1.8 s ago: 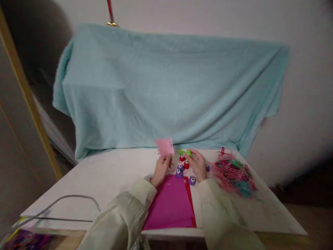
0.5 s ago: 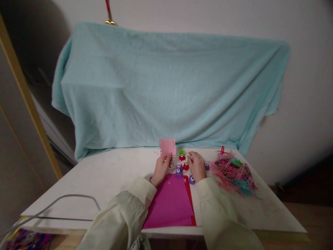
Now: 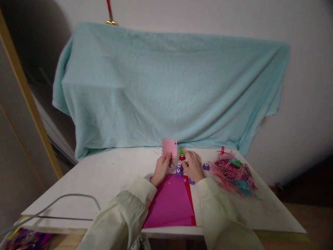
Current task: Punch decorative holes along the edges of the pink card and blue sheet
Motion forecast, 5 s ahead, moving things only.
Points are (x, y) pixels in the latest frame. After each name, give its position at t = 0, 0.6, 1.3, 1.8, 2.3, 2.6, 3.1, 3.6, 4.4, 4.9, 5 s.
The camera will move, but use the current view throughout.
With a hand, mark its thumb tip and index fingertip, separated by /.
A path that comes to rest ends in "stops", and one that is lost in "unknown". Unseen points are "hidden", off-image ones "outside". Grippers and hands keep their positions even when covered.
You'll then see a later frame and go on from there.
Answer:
pink card with punched edges: (170, 148) (170, 148) (169, 148) (170, 149) (170, 149) (171, 150) (173, 151) (176, 152) (179, 156) (178, 153) (177, 153)
light purple craft punch: (180, 167) (180, 167) (180, 167) (178, 166) (189, 149) (187, 152) (183, 154) (183, 155) (182, 159) stops
left hand: (171, 154)/(173, 162) (171, 154)/(173, 163) (173, 155)/(172, 164) (174, 156)/(174, 163) (172, 156)/(173, 166) (173, 156)/(173, 165) (176, 157)/(176, 164) (177, 159)/(177, 165) (178, 160)/(180, 162) (177, 158)/(177, 164) (176, 157)/(176, 164)
right hand: (186, 161)/(183, 152) (184, 160)/(182, 157) (182, 168)/(179, 165) (179, 168)/(179, 164) (191, 153)/(189, 149) (188, 155)/(188, 149) (186, 154)/(184, 152) (185, 155)/(182, 155) (181, 160)/(179, 158) (181, 159)/(179, 159) (182, 158)/(180, 159)

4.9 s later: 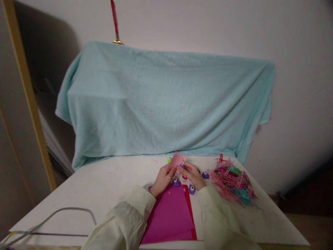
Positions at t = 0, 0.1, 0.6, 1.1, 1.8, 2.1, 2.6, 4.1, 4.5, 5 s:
pink card with punched edges: (177, 161) (176, 161) (174, 160) (174, 160) (172, 158) (171, 158) (170, 157) (173, 158) (174, 159) (175, 161)
light purple craft punch: (181, 167) (181, 166) (192, 159) (191, 158) (178, 173) stops
purple craft punch: (191, 190) (191, 190) (191, 190) (191, 190) (191, 190) (191, 190) (191, 189) (180, 167) stops
left hand: (176, 167)/(176, 173) (176, 166)/(176, 172) (174, 165)/(174, 172) (174, 165)/(174, 172) (173, 164)/(173, 173) (172, 164)/(171, 174) (171, 162)/(170, 172) (173, 164)/(173, 173) stops
right hand: (180, 167)/(178, 167) (182, 166)/(179, 167) (195, 159)/(194, 156) (192, 160)/(193, 156) (177, 173)/(178, 173) (186, 165)/(184, 164) (195, 200)/(189, 189) (184, 165)/(182, 166) (183, 165)/(181, 166) (182, 166)/(180, 169)

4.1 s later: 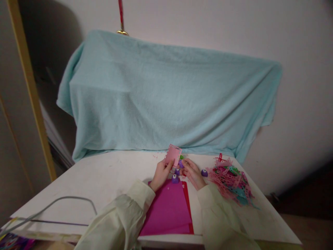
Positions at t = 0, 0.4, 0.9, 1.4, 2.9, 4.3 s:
pink card with punched edges: (173, 155) (174, 156) (175, 157) (176, 157) (179, 159) (174, 157)
right hand: (184, 162)/(182, 163) (183, 162)/(181, 163) (182, 163)/(180, 166) (183, 162)/(181, 165) (179, 168)/(177, 165) (181, 164)/(180, 167)

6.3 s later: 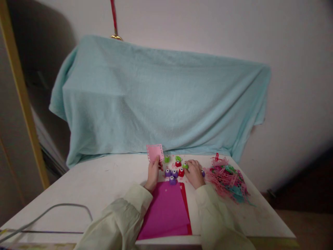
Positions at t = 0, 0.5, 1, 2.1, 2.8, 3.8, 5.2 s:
pink card with punched edges: (155, 153) (160, 152) (169, 154) (172, 156) (175, 159) (174, 159) (169, 156)
green craft punch: (186, 166) (188, 157) (179, 162) (179, 165) (175, 170) (176, 172) (187, 163)
left hand: (159, 157)/(162, 164) (163, 158)/(165, 166) (171, 162)/(172, 168) (173, 165)/(173, 170) (174, 165)/(173, 174) (173, 166)/(172, 177) (170, 161)/(169, 172)
right hand: (186, 167)/(185, 163) (188, 160)/(189, 156) (180, 166)/(179, 160) (182, 163)/(179, 163) (178, 169)/(176, 171) (178, 169)/(176, 171) (189, 159)/(187, 159)

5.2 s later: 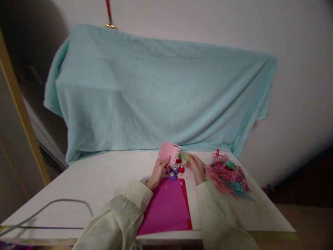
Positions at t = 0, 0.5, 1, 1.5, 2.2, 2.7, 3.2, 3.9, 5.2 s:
pink card with punched edges: (169, 152) (168, 152) (168, 152) (168, 151) (170, 153) (173, 155) (161, 149) (157, 148) (171, 151)
purple craft punch: (173, 176) (173, 176) (173, 176) (173, 176) (173, 176) (173, 176) (173, 176) (173, 176) (179, 159)
left hand: (170, 158)/(169, 169) (169, 157)/(170, 169) (169, 157)/(170, 169) (169, 157)/(169, 168) (171, 159)/(169, 170) (174, 161)/(170, 173) (165, 155)/(167, 164) (161, 154)/(164, 160) (171, 159)/(170, 167)
right hand: (189, 155)/(187, 155) (188, 156)/(187, 155) (187, 157)/(186, 155) (184, 158)/(181, 158) (185, 157)/(182, 158) (185, 157)/(182, 158) (187, 158)/(189, 156) (176, 167)/(176, 165) (183, 159)/(180, 155)

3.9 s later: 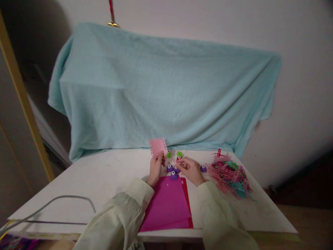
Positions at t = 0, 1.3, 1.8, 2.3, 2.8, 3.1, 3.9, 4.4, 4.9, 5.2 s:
pink card with punched edges: (158, 147) (172, 150) (174, 151) (174, 152) (175, 153) (179, 156) (177, 155) stops
purple craft punch: (174, 175) (181, 158) (181, 160) (181, 160) (179, 162) (178, 165) (178, 164) (184, 160) (181, 161) (179, 162)
left hand: (162, 153)/(166, 159) (172, 158)/(172, 166) (173, 159)/(172, 167) (174, 159)/(173, 166) (175, 160)/(174, 166) (176, 161)/(177, 165) (176, 161)/(176, 166) (174, 159)/(173, 167) stops
right hand: (177, 166)/(178, 164) (184, 158)/(181, 154) (183, 159)/(180, 158) (182, 160)/(181, 158) (179, 163)/(178, 162) (178, 166)/(177, 163) (178, 164)/(177, 161) (186, 157)/(184, 158) (183, 159)/(181, 160) (181, 161)/(180, 161)

